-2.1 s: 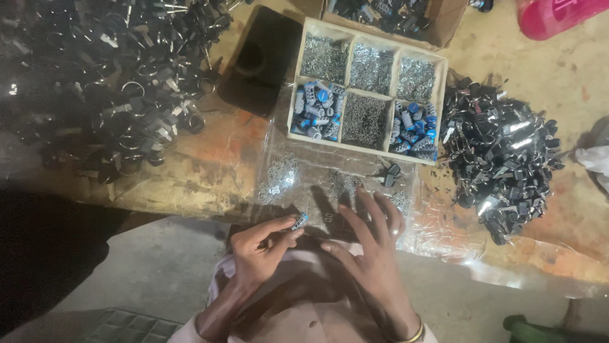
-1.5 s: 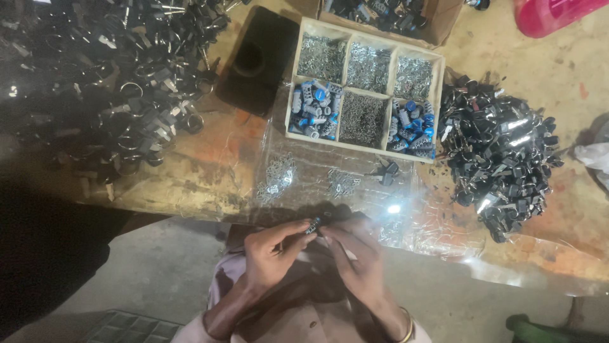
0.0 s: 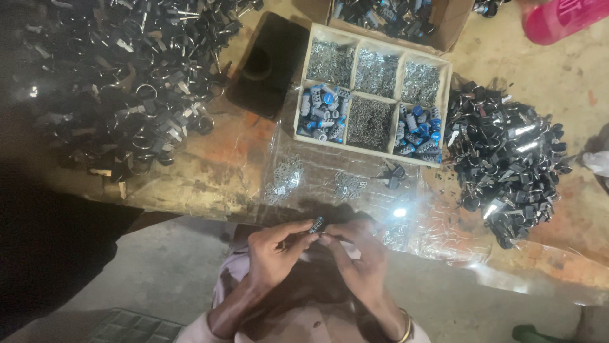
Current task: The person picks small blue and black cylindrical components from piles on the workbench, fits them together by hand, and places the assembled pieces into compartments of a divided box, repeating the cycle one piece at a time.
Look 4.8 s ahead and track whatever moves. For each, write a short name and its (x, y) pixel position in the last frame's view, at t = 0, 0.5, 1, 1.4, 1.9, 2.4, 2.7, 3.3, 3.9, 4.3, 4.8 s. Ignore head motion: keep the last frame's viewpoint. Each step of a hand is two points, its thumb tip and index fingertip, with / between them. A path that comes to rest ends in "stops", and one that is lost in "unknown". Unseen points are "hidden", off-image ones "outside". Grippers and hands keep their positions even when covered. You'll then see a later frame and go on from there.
blue-capped grey lock cylinder: (317, 225) (311, 231) (315, 261) (336, 277) (404, 307) outside outside outside hidden hidden hidden
black-headed key set: (394, 175) (394, 175) (394, 175) (409, 182) (415, 259) (389, 282) (405, 301) outside hidden hidden hidden
left hand: (310, 237)/(308, 222) (299, 245)/(300, 231) (302, 268)/(305, 261) (331, 280)/(332, 267) (391, 310)/(371, 299) outside outside outside unknown
right hand: (329, 240)/(333, 229) (319, 247)/(331, 234) (314, 272)/(321, 248) (406, 225)/(417, 202) (487, 304)/(510, 295) outside outside unknown

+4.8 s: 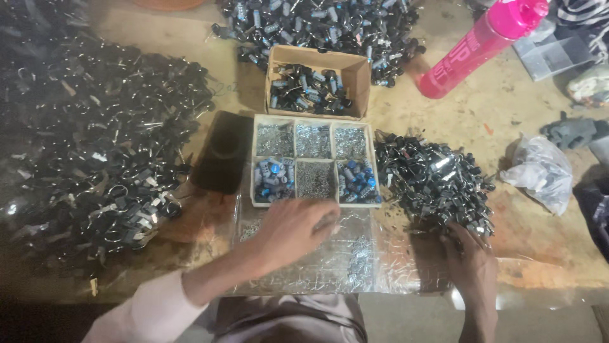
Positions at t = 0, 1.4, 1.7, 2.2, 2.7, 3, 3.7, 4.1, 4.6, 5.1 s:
blue-capped grey lock cylinder: hidden (305, 169) (300, 168) (294, 166) (291, 177) stops
left hand: (335, 230)/(331, 219) (297, 174)/(303, 161) (291, 171)/(297, 160) (291, 177)/(291, 162) (291, 184)/(290, 172) (288, 188)/(284, 177) (285, 187)/(283, 176) (288, 183)/(286, 173) stops
right hand: (447, 239)/(452, 224) (353, 207)/(351, 197) (319, 185)/(322, 178) (313, 168)/(316, 162) (302, 178)/(296, 174) (299, 180)/(293, 176) (302, 179)/(299, 166) (311, 173)/(310, 166) (300, 180)/(297, 175) (298, 178)/(293, 175)

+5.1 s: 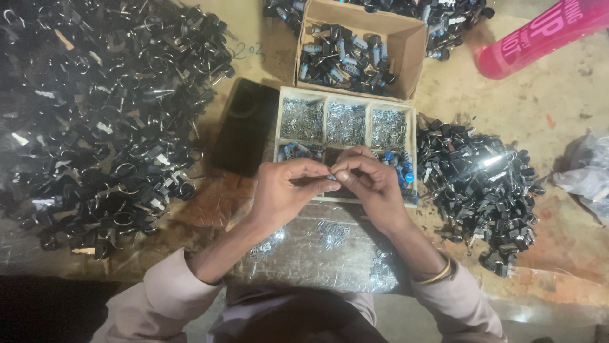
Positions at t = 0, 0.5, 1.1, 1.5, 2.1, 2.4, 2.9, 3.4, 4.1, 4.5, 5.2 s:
blue-capped grey lock cylinder: (331, 176) (336, 173) (341, 175) (342, 179) (341, 182) (339, 183) (344, 183) (353, 183) (351, 213) (336, 300) (334, 294)
left hand: (332, 184)/(329, 171) (332, 181)/(331, 168) (332, 184)/(330, 175) (332, 190)/(330, 180) (333, 192)/(332, 180) (335, 191)/(331, 181) (340, 193)/(336, 182) (345, 194)/(340, 185) (337, 225)/(333, 213) (328, 312)/(323, 300) (329, 305)/(325, 292)
right hand: (339, 178)/(334, 173) (348, 175)/(342, 165) (356, 174)/(353, 164) (362, 171)/(361, 164) (354, 178)/(349, 173) (351, 182)/(347, 177) (353, 181)/(349, 177) (373, 171)/(371, 161) (404, 259)/(408, 247) (373, 323)/(385, 295) (377, 307)/(391, 279)

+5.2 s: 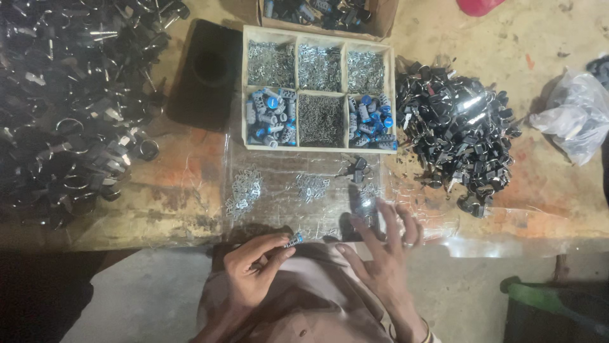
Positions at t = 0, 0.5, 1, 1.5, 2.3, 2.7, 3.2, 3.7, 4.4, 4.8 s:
blue-capped grey lock cylinder: (294, 239) (295, 237) (296, 238) (261, 233) (275, 233) (276, 231) (246, 231) (283, 230) (276, 227) (244, 228)
left hand: (289, 250)/(284, 237) (290, 247)/(283, 235) (289, 248)/(285, 235) (258, 245)/(250, 235) (273, 242)/(265, 231) (271, 240)/(267, 230) (244, 243)/(238, 232) (278, 240)/(274, 228) (271, 239)/(265, 228) (242, 241)/(233, 229)
right hand: (336, 249)/(350, 221) (331, 249)/(330, 244) (309, 244)/(315, 232) (276, 226)/(265, 204) (304, 234)/(298, 226) (285, 238)/(292, 225) (263, 221)/(265, 200) (308, 239)/(307, 233) (285, 237)/(280, 225) (268, 242)/(265, 224)

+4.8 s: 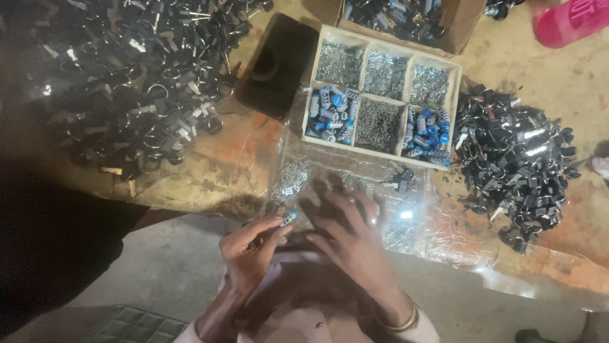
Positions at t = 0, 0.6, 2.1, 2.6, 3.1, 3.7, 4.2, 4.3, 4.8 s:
blue-capped grey lock cylinder: (288, 219) (327, 226) (313, 218) (312, 217) (291, 216) (317, 217) (330, 245) (332, 240) (351, 233)
black-headed key set: (402, 179) (402, 179) (402, 179) (402, 179) (402, 179) (402, 179) (402, 179) (402, 179) (369, 231)
left hand: (284, 231)/(278, 217) (317, 235)/(318, 221) (307, 229)/(305, 215) (301, 231)/(302, 218) (285, 230)/(281, 216) (307, 229)/(308, 218) (322, 246)/(331, 234) (327, 242)/(332, 231) (342, 237)/(345, 226)
right hand: (313, 238)/(315, 219) (349, 233)/(351, 221) (332, 235)/(327, 221) (316, 231)/(317, 220) (317, 240)/(316, 223) (321, 232)/(333, 217) (342, 239)/(346, 219) (375, 206)/(384, 185) (373, 240)/(386, 231)

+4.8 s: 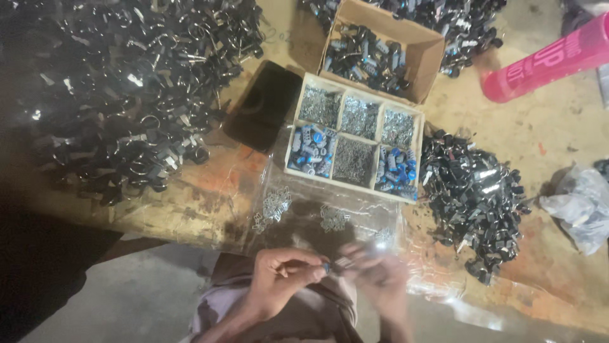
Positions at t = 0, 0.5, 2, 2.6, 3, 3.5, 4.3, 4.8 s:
blue-capped grey lock cylinder: (325, 268) (315, 276) hidden hidden hidden hidden hidden hidden
black-headed key set: (343, 266) (330, 277) hidden hidden hidden hidden hidden hidden
blue-capped grey lock cylinder: hidden hidden hidden hidden hidden hidden (361, 169) (354, 159)
left hand: (316, 272)/(319, 261) (314, 278)/(296, 272) (299, 310)/(289, 306) (314, 307)/(307, 297) (361, 226)/(357, 217) (391, 186)/(382, 173) (350, 174)/(358, 160) (346, 167)/(349, 153)
right hand: (346, 275)/(359, 266) (328, 283)/(340, 277) (386, 338)/(378, 334) (457, 255)/(475, 233) (467, 249)/(469, 239) (457, 244)/(466, 241) (392, 206)/(392, 196) (364, 169)/(366, 163)

